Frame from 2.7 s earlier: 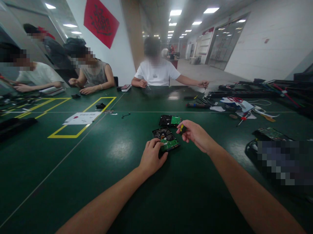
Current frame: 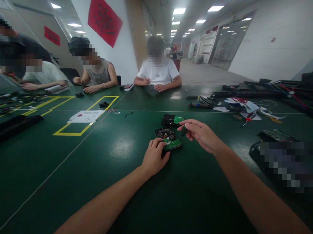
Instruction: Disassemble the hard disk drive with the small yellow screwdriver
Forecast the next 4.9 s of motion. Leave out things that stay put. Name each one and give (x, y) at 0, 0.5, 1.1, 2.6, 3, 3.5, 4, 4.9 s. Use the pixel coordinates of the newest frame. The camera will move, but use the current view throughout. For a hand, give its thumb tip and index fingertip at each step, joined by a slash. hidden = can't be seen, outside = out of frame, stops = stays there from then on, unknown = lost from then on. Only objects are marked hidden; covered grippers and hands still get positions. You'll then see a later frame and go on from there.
right hand: (184, 124)/(180, 124) (183, 125)/(182, 127) (187, 121)/(184, 124) (186, 121)/(184, 123) (187, 121)/(184, 121) (185, 122)/(187, 124) (187, 121)/(183, 124) (186, 122)/(181, 125)

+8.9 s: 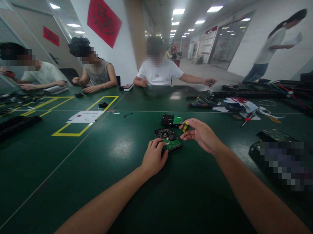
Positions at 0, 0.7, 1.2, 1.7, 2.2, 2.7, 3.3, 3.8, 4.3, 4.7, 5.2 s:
small yellow and black screwdriver: (185, 127) (189, 131) (184, 129) (185, 129) (186, 127) (187, 129) (186, 129) (191, 130) (197, 131) (195, 133) (196, 131)
left hand: (166, 150)/(167, 144) (166, 150)/(167, 144) (167, 150)/(167, 144) (166, 150)/(168, 144) (166, 150)/(168, 144) (166, 150)/(167, 144) (167, 153)/(168, 144) (172, 155)/(172, 145) (174, 155)/(173, 147) (178, 155)/(178, 146) (178, 155)/(179, 145)
right hand: (186, 121)/(184, 124) (187, 123)/(185, 125) (186, 122)/(181, 123) (185, 123)/(185, 122) (187, 120)/(186, 123) (184, 123)/(186, 126) (185, 121)/(182, 128) (192, 122)/(187, 125) (194, 124)/(191, 127) (192, 125)/(190, 129) (197, 125)/(193, 125)

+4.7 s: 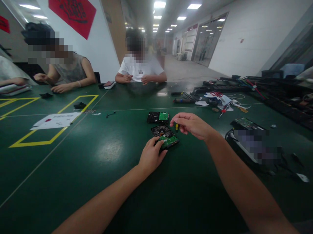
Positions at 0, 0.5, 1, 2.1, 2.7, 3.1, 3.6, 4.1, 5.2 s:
small yellow and black screwdriver: (177, 127) (178, 124) (181, 125) (179, 126) (181, 124) (181, 125) (180, 125) (179, 126) (163, 122)
left hand: (165, 149)/(164, 141) (164, 149)/(165, 141) (165, 149)/(165, 141) (164, 148)/(164, 140) (164, 148)/(165, 141) (164, 148)/(164, 141) (164, 149)/(163, 141) (163, 150)/(163, 142) (155, 149)/(154, 142)
right hand: (174, 120)/(172, 123) (178, 119)/(175, 119) (178, 119)/(175, 120) (177, 119)/(175, 125) (179, 117)/(178, 123) (179, 119)/(177, 124) (179, 119)/(177, 125) (178, 119)/(176, 126) (158, 116)/(157, 121)

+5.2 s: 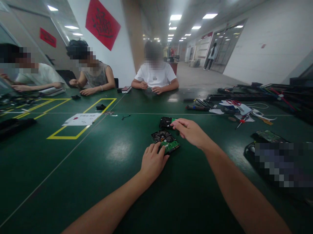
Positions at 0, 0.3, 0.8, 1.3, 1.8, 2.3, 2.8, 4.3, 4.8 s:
left hand: (167, 154)/(166, 147) (167, 154)/(166, 147) (167, 155)/(167, 147) (166, 156)/(167, 146) (166, 154)/(167, 148) (162, 150)/(165, 148) (161, 148)/(160, 149) (166, 152)/(160, 141) (167, 153)/(160, 142)
right hand: (174, 123)/(171, 127) (180, 121)/(181, 123) (182, 125)/(179, 120) (183, 125)/(181, 122) (184, 125)/(181, 121) (182, 124)/(183, 122) stops

